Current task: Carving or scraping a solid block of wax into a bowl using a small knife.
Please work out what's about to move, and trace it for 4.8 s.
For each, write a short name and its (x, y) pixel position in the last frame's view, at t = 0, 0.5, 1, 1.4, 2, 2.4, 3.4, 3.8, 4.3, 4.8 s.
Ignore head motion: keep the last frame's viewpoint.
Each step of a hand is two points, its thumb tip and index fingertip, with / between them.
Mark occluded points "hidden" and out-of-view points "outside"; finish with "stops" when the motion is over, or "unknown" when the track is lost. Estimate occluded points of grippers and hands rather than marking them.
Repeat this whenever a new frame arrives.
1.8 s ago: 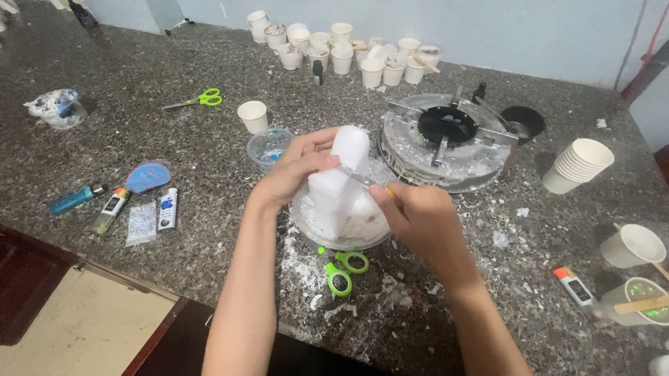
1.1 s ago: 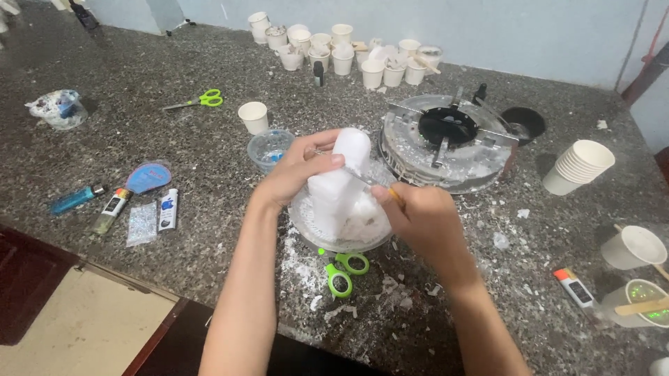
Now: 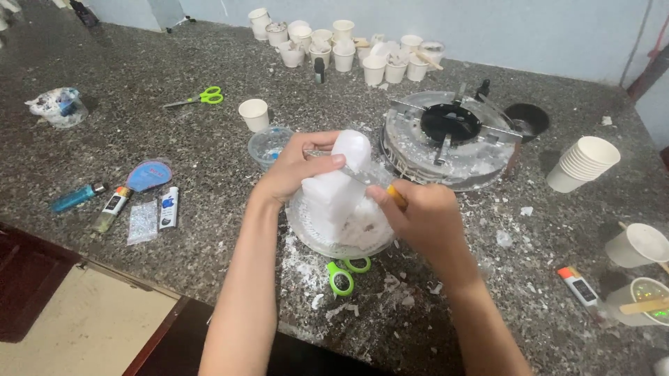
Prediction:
small knife with yellow handle: (370, 182) (371, 174) (369, 171) (365, 186) (357, 199) (360, 196) (370, 181) (370, 176) (364, 174) (352, 167)
left hand: (350, 161)/(353, 133) (351, 156)/(353, 138) (338, 152)/(339, 159) (342, 170)/(354, 150) (329, 187)/(360, 155) (330, 185)/(358, 158) (344, 167)/(351, 149) (345, 161)/(348, 148) (335, 159)/(334, 159) (327, 222)/(352, 133)
right hand: (368, 192)/(405, 220) (369, 190)/(409, 218) (368, 188)/(405, 218) (368, 195)/(400, 235) (364, 203)/(388, 248) (369, 202)/(394, 242) (381, 196)/(405, 231) (378, 190)/(416, 223) (369, 189)/(404, 222) (363, 189)/(397, 219)

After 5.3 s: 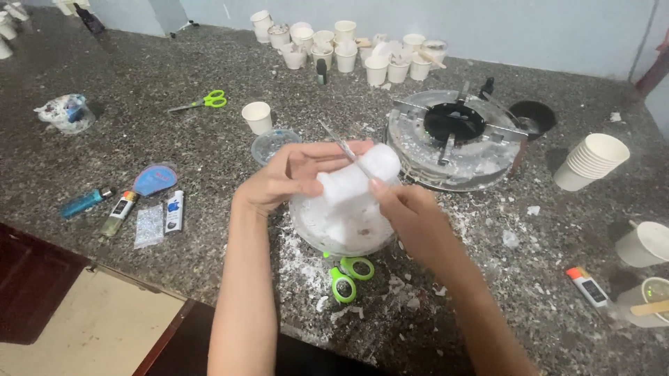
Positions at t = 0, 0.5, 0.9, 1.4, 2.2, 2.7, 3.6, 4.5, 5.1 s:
white wax block: (354, 183) (352, 183) (347, 177) (345, 177) (344, 177) (351, 181) (365, 186) (374, 186) (374, 187)
small knife with yellow handle: (358, 164) (342, 174) (348, 184) (344, 188) (358, 188) (376, 188) (392, 185) (395, 199) (408, 183)
left hand: (330, 198)/(360, 145) (319, 176)/(372, 138) (320, 144)/(363, 130) (326, 150)/(363, 136) (346, 151)/(371, 141) (362, 148)/(372, 140) (355, 125)/(369, 139) (360, 159)/(358, 130) (375, 150)/(359, 127)
right hand: (376, 186)/(399, 228) (362, 190)/(368, 223) (363, 194)/(360, 229) (354, 196)/(375, 252) (368, 204)/(393, 255) (393, 197)/(419, 248) (407, 208)/(442, 247) (411, 208)/(454, 252) (417, 193)/(452, 232)

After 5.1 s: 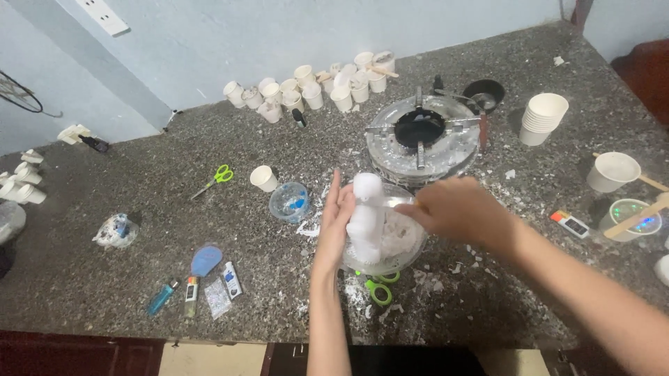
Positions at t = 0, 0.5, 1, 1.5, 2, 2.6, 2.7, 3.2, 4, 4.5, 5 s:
small knife with yellow handle: (389, 204) (391, 209) (388, 217) (389, 213) (389, 203) (389, 218) (390, 218) (392, 210) (395, 193) (385, 209) (391, 218)
left hand: (355, 194)/(340, 173) (348, 197)/(347, 173) (352, 216)/(341, 175) (352, 212)/(339, 174) (347, 194)/(338, 169) (349, 211)/(340, 174) (350, 210)/(339, 172) (352, 201)/(331, 169) (353, 195)/(363, 183) (342, 200)/(359, 184) (359, 211)/(363, 186)
right hand: (398, 209)/(434, 228) (396, 212)/(435, 233) (398, 217)/(438, 233) (400, 215)/(434, 227) (392, 212)/(424, 228) (397, 223)/(437, 247) (395, 217)/(438, 236) (401, 217)/(440, 236) (400, 204)/(437, 218) (388, 214)/(425, 236) (397, 220)/(443, 236)

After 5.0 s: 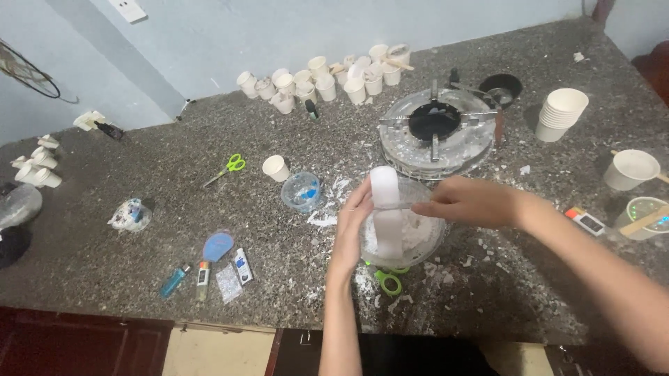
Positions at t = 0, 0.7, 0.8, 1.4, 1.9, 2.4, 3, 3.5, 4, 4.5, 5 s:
small knife with yellow handle: (405, 206) (408, 210) (407, 209) (409, 204) (413, 197) (414, 192) (407, 189) (396, 194) (396, 195) (418, 208) (410, 217)
left hand: (374, 196)/(378, 172) (378, 200)/(378, 170) (379, 198)/(380, 167) (376, 193)/(375, 166) (383, 187)/(387, 169) (380, 183)/(386, 169) (375, 186)/(384, 184) (367, 179)/(377, 168) (419, 219)/(362, 177) (411, 221)/(359, 179) (370, 201)/(366, 175)
right hand: (411, 208)/(457, 224) (417, 212)/(462, 227) (418, 210)/(454, 227) (415, 205)/(457, 223) (418, 199)/(457, 221) (419, 198)/(455, 215) (412, 194)/(443, 210) (403, 199)/(426, 223) (409, 196)/(420, 229) (427, 215)/(459, 250) (417, 220)/(463, 245)

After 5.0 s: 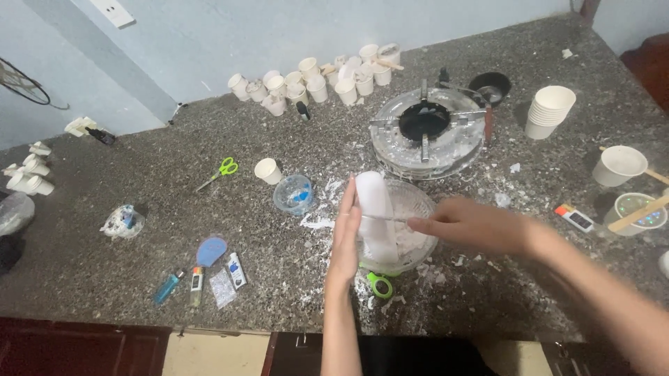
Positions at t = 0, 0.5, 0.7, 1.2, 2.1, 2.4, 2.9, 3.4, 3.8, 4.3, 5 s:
small knife with yellow handle: (398, 219) (400, 218) (399, 217) (405, 212) (404, 205) (402, 201) (398, 196) (395, 210) (412, 211) (413, 228) (403, 235)
left hand: (356, 205)/(354, 178) (364, 206)/(360, 178) (363, 204)/(361, 176) (371, 197)/(372, 176) (368, 195)/(367, 178) (369, 193)/(369, 176) (364, 189)/(371, 182) (406, 236)/(351, 183) (409, 234)/(349, 181) (396, 238)/(354, 180) (368, 214)/(357, 174)
right hand: (405, 222)/(451, 247) (406, 221)/(451, 238) (406, 216)/(453, 235) (412, 213)/(451, 234) (412, 209)/(448, 227) (411, 202)/(444, 220) (406, 203)/(438, 218) (407, 209)/(444, 242) (421, 215)/(454, 253) (426, 230)/(455, 264) (414, 239)/(433, 269)

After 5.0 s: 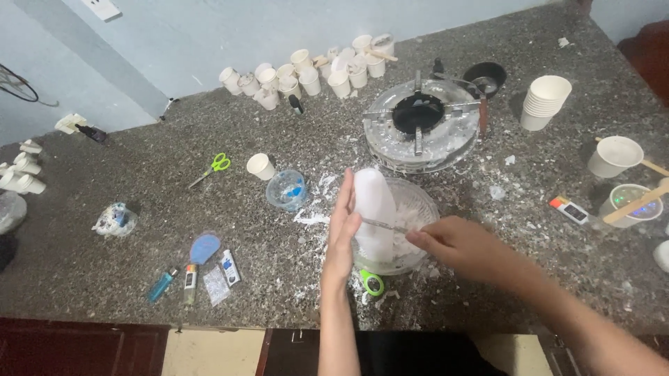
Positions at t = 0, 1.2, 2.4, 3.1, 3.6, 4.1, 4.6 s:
small knife with yellow handle: (397, 230) (388, 236) (400, 219) (396, 200) (393, 197) (391, 215) (392, 224)
left hand: (360, 209)/(349, 169) (355, 204)/(346, 168) (361, 190)/(361, 166) (358, 186)/(362, 170) (353, 188)/(357, 176) (345, 200)/(350, 176) (349, 207)/(354, 179)
right hand: (407, 234)/(427, 264) (398, 247)/(436, 271) (409, 224)/(439, 253) (407, 210)/(433, 218) (403, 207)/(431, 218) (406, 217)/(439, 252) (403, 227)/(443, 253)

